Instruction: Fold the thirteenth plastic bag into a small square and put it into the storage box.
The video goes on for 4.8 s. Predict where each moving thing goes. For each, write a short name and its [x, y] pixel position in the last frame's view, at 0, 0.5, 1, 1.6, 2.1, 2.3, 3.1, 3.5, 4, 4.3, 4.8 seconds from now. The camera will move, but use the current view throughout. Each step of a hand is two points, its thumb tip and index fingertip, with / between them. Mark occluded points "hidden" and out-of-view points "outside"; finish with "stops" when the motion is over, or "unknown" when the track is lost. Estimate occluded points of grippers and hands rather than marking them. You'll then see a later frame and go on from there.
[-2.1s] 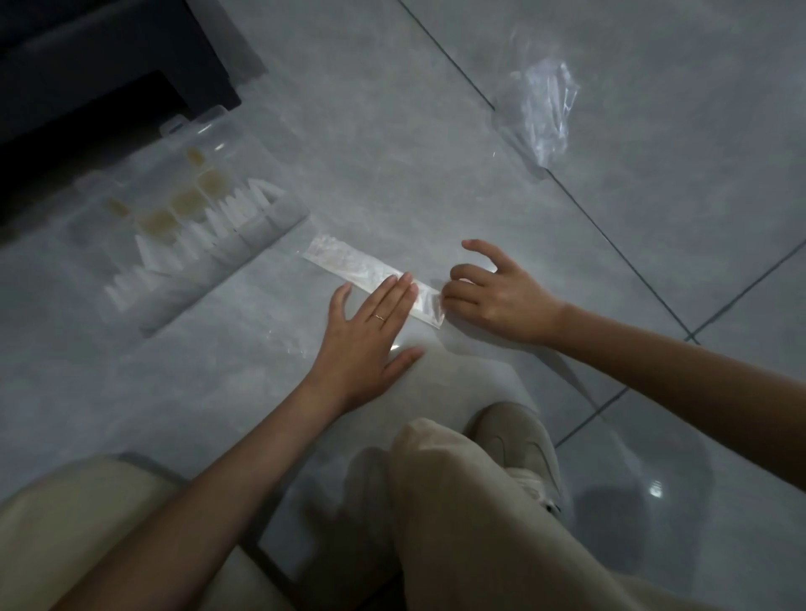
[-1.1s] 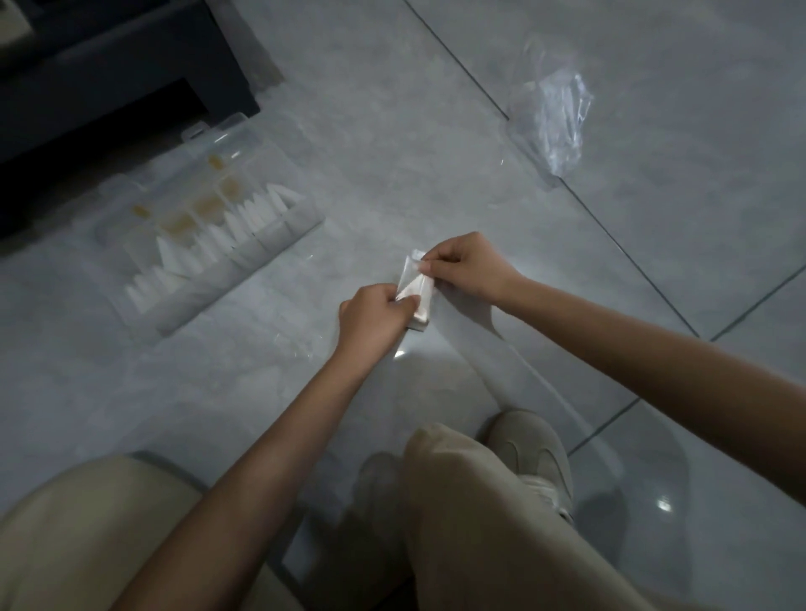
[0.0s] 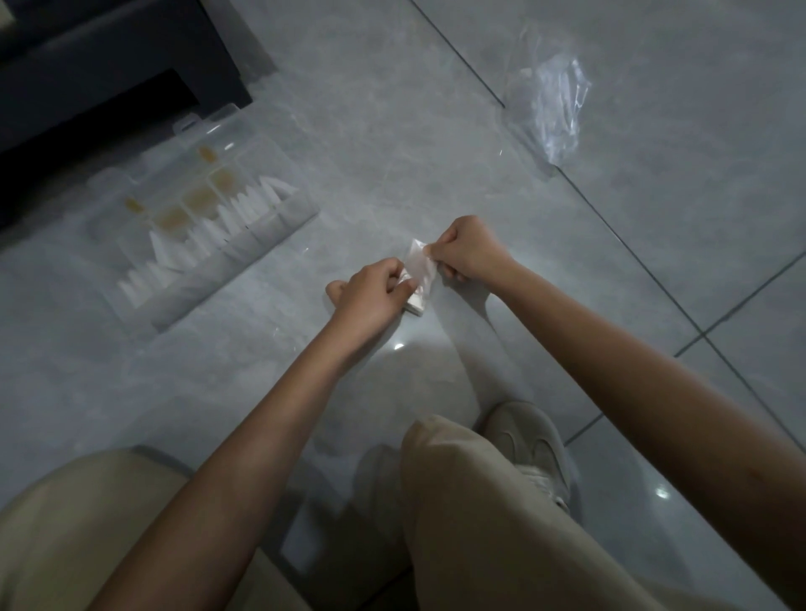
folded translucent plastic bag: [418, 276] [417, 253] [404, 292] [411, 282] [364, 270] [372, 280] [372, 273] [373, 250] [313, 181] [270, 149] [266, 161]
left hand: [412, 270]/[404, 286] [439, 324]/[424, 262] [424, 375]/[403, 314] [416, 368]/[408, 319] [363, 275]/[355, 258] [365, 276]/[359, 262] [365, 275]/[360, 256] [351, 236]/[362, 242] [278, 174]/[288, 182] [297, 222]/[276, 180] [282, 213]/[276, 183]
right hand: [429, 249]/[444, 273] [427, 249]/[439, 273] [405, 258]/[422, 227] [418, 254]/[411, 244] [356, 272]/[362, 252] [383, 276]/[388, 271] [393, 244]/[384, 244] [378, 227]/[379, 236] [330, 178]/[330, 174] [279, 143]/[274, 139] [264, 134]/[265, 133]

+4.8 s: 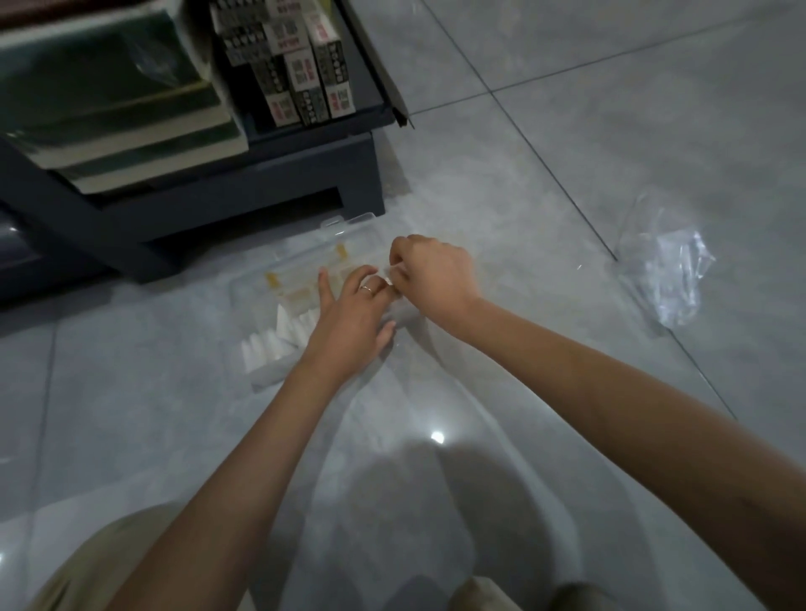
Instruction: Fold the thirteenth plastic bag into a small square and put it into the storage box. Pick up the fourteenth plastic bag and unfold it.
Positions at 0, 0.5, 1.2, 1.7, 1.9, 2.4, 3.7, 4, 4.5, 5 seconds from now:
clear plastic bag with handles: [667, 270] [667, 270] [663, 246] [516, 406] [516, 383] [484, 390] [479, 379] [484, 380] [491, 383] [480, 420]
left hand: [390, 317]/[392, 289] [388, 319]/[390, 295] [398, 323]/[401, 288] [524, 415]/[506, 382] [504, 385]/[491, 361] [467, 372]/[466, 368] [398, 352]/[398, 368] [404, 356]/[405, 368] [375, 354]/[380, 371] [378, 377]/[378, 389]
right hand: [398, 254]/[397, 251] [392, 273]/[393, 276] [616, 330]/[627, 303] [523, 406]/[526, 374] [537, 426]/[520, 412] [516, 415]/[555, 374] [497, 443]/[506, 389] [479, 435]/[472, 419] [644, 462]/[635, 450] [583, 488]/[569, 470]

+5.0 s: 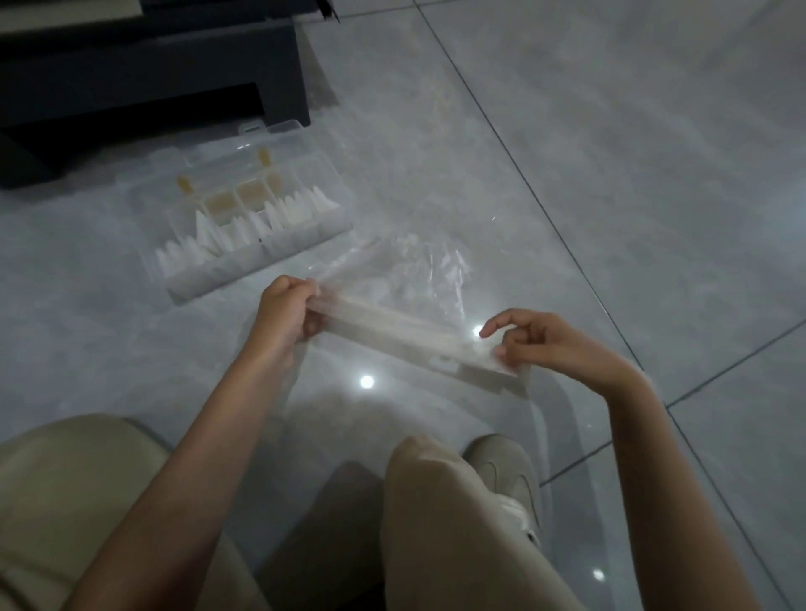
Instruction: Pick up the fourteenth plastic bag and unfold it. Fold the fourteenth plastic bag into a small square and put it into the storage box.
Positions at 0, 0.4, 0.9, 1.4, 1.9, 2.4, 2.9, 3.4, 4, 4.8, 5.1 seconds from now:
clear plastic bag with handles: [409, 315] [402, 346] [399, 363] [406, 351] [383, 334] [388, 335] [398, 331] [384, 319] [410, 312] stops
left hand: [312, 282]/[313, 291] [345, 274]/[344, 273] [365, 281]/[369, 283] [327, 278]/[336, 283] [302, 266]/[311, 270] [340, 319]/[323, 269] [379, 368]/[373, 317] [372, 401]/[382, 376] [422, 363]/[419, 349] [368, 298]/[359, 286] [369, 299]/[348, 272]
right hand: [493, 357]/[482, 345] [445, 314]/[451, 279] [435, 299]/[432, 294] [536, 287]/[509, 292] [447, 265]/[452, 228] [450, 301]/[468, 265] [445, 348]/[444, 304] [422, 385]/[418, 365] [468, 353]/[457, 351] [468, 305]/[473, 311] [467, 296]/[481, 301]

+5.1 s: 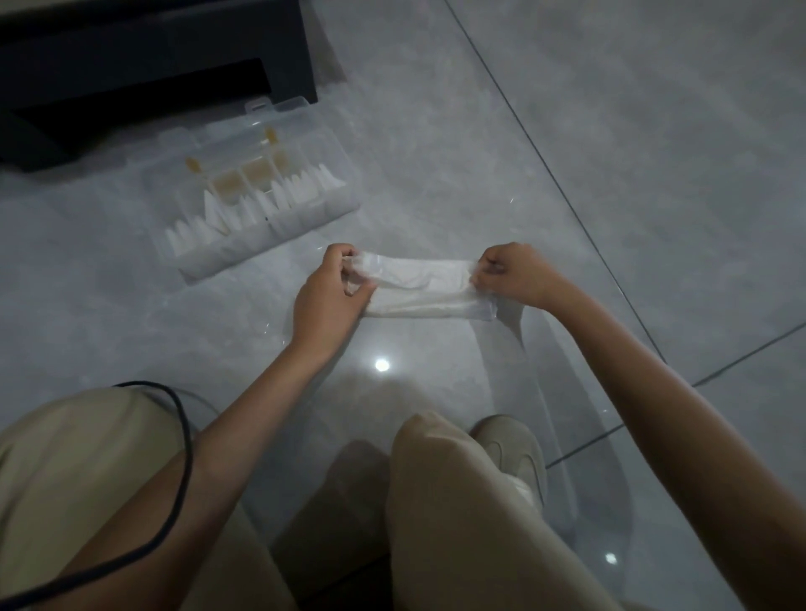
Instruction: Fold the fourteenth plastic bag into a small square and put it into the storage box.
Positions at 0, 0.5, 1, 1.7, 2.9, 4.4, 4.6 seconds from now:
left hand: [376, 278]/[355, 252] [362, 276]/[355, 248] [393, 297]/[391, 255] [396, 306]/[382, 251] [378, 300]/[387, 298] [362, 278]/[358, 251] [410, 310]/[400, 254]
right hand: [476, 276]/[491, 281] [481, 253]/[499, 263] [488, 245]/[521, 265] [480, 290]/[498, 251] [433, 322]/[441, 291] [469, 258]/[474, 267] [470, 258]/[474, 266]

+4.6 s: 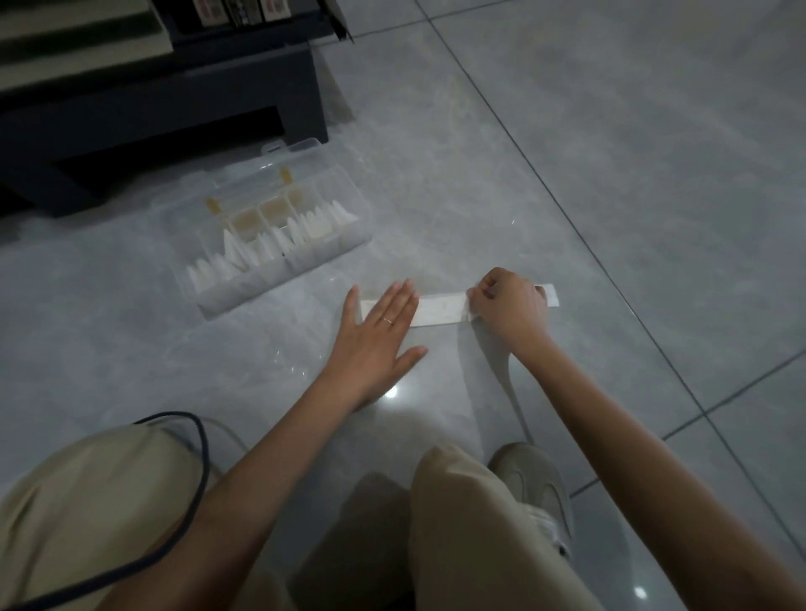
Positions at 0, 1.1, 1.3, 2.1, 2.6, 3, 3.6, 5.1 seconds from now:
clear plastic bag with handles: [438, 309] [444, 308] [441, 307] [402, 316] [434, 340] [420, 327] [406, 323] [399, 318]
left hand: [424, 339]/[412, 283] [410, 343]/[377, 284] [406, 342]/[371, 280] [434, 367]/[427, 314] [432, 370]/[426, 315] [439, 369]/[428, 316] [422, 329]/[416, 335] [426, 379]/[434, 337]
right hand: [481, 285]/[485, 292] [475, 322]/[480, 281] [483, 298]/[477, 277] [449, 360]/[447, 352] [495, 359]/[456, 357] [473, 350]/[463, 353] [453, 337]/[460, 341] [459, 357]/[453, 355]

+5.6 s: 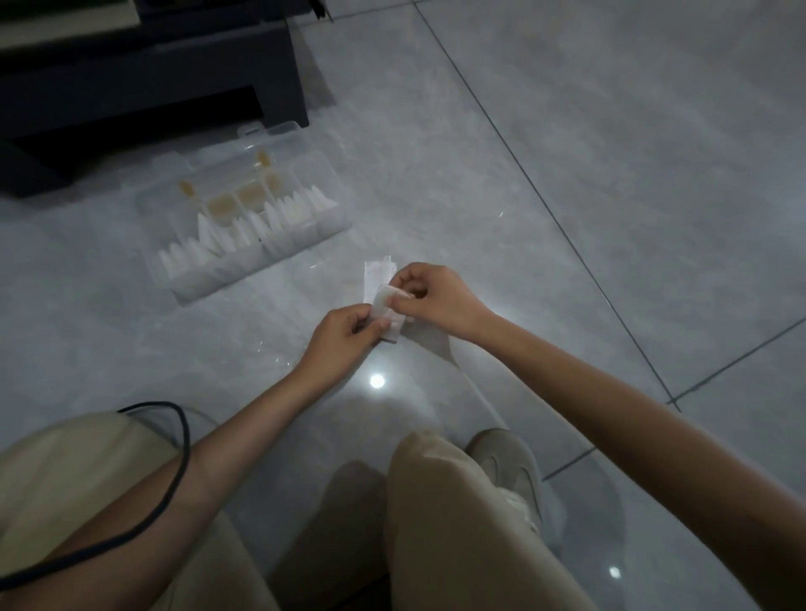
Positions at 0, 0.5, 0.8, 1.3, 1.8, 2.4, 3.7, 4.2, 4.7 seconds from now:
clear plastic bag with handles: [384, 300] [383, 296] [383, 291] [382, 287] [384, 291] [380, 290] [376, 183] [377, 114] [270, 79]
left hand: [390, 317]/[387, 333] [384, 304]/[380, 309] [376, 296]/[374, 293] [380, 297]/[365, 270] [365, 280]/[365, 276] [388, 360]/[381, 300] [367, 189]/[363, 170] [353, 101]/[361, 88] [260, 87]/[254, 57]
right hand: [392, 299]/[395, 296] [384, 278]/[388, 281] [391, 269]/[395, 271] [397, 267]/[405, 266] [397, 268]/[408, 266] [393, 264]/[408, 254] [381, 187]/[384, 174] [401, 107]/[374, 75] [306, 64]/[271, 32]

